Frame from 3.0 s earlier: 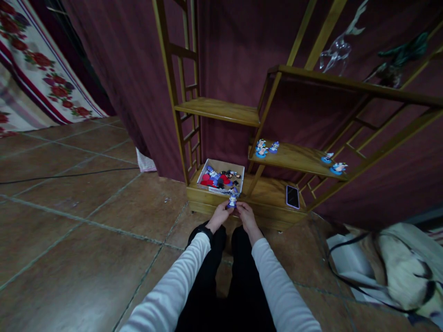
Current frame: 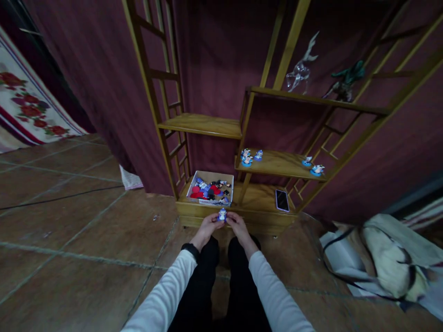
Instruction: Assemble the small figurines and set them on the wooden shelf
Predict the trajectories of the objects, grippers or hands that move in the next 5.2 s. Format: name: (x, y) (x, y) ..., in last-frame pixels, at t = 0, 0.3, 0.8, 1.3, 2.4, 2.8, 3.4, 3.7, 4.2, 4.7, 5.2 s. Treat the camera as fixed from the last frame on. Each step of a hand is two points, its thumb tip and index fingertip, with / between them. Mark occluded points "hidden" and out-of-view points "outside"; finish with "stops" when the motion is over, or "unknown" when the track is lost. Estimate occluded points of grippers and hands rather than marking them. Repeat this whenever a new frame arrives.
small purple and white figurine with purple base: (222, 215) (227, 218) (230, 220) (233, 220) (242, 207) (232, 195) (222, 195) (219, 194) (221, 197) (227, 199) (230, 199)
left hand: (226, 222)/(225, 216) (227, 218)/(227, 217) (228, 222)/(227, 219) (232, 226)/(229, 220) (242, 213)/(238, 209) (236, 202)/(229, 195) (224, 205)/(222, 194) (220, 201)/(218, 195) (220, 202)/(221, 198) (225, 203)/(225, 201) (233, 206)/(229, 201)
right hand: (227, 218)/(226, 214) (230, 217)/(227, 216) (232, 219)/(232, 218) (238, 220)/(236, 220) (248, 209)/(246, 212) (236, 200)/(233, 195) (225, 200)/(222, 195) (227, 197)/(225, 196) (227, 199)/(227, 196) (233, 203)/(231, 200) (235, 203)/(235, 201)

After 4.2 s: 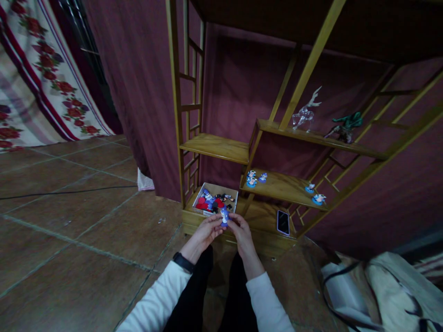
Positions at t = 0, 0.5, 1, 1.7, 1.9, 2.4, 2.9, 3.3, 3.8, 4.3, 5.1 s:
small purple and white figurine with purple base: (225, 217) (230, 219) (232, 219) (232, 218) (233, 218) (232, 227) (234, 232) (234, 232) (228, 231) (229, 229) (229, 228)
left hand: (224, 221)/(225, 217) (227, 222)/(228, 220) (234, 227)/(231, 221) (232, 226)/(232, 219) (231, 227)/(232, 218) (229, 236)/(231, 229) (222, 243)/(231, 230) (221, 244)/(231, 233) (229, 240)/(230, 233) (230, 233)/(229, 232) (230, 233)/(230, 233)
right hand: (230, 221)/(230, 216) (234, 224)/(234, 220) (236, 224)/(237, 221) (234, 223)/(232, 220) (235, 224)/(233, 220) (232, 232)/(232, 227) (233, 236)/(235, 232) (233, 237)/(235, 232) (231, 236)/(232, 232) (232, 234)/(231, 231) (230, 232)/(230, 233)

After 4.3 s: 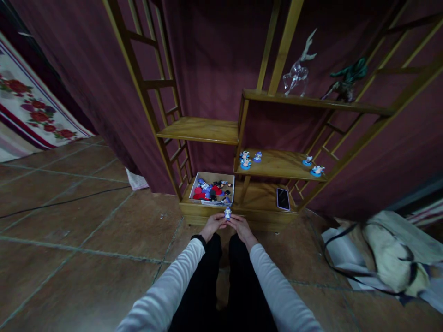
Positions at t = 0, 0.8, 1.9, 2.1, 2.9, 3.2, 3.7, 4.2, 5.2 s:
left hand: (229, 219)/(228, 218) (229, 219)/(229, 218) (229, 220)/(228, 215) (229, 220)/(228, 216) (228, 220)/(226, 211) (228, 221)/(225, 209) (228, 222)/(227, 211) (228, 222)/(225, 214) (228, 223)/(226, 217)

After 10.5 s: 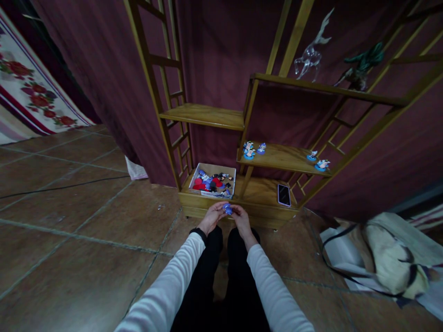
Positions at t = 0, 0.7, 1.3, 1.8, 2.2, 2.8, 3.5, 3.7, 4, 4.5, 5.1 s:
small purple and white figurine with purple base: (227, 209) (229, 207) (229, 208) (234, 207) (235, 207) (231, 207) (233, 209) (238, 206) (261, 175) (261, 154) (261, 154)
left hand: (228, 210)/(228, 203) (232, 214)/(232, 207) (228, 215)/(231, 207) (228, 217)/(232, 208) (227, 218)/(233, 208) (230, 215)/(231, 210) (234, 217)/(233, 206) (234, 214)/(229, 200) (232, 213)/(228, 200) stops
right hand: (230, 212)/(230, 207) (231, 209)/(230, 208) (230, 211)/(230, 210) (229, 212)/(230, 208) (230, 211)/(230, 208) (230, 209)/(230, 205) (233, 210)/(235, 205) (239, 206)/(240, 201) (261, 175)/(263, 169) (261, 154)/(263, 147) (259, 159)/(263, 150)

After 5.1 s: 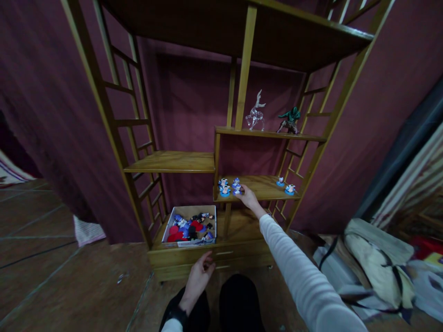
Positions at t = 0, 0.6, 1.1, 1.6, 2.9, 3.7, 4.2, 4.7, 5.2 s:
left hand: (214, 264)/(213, 252) (212, 264)/(212, 257) (212, 263)/(213, 259) (213, 263)/(215, 260) (203, 265)/(206, 263) (199, 265)/(201, 262) (183, 261)/(184, 260) (172, 229)/(171, 227) (162, 226)/(161, 223)

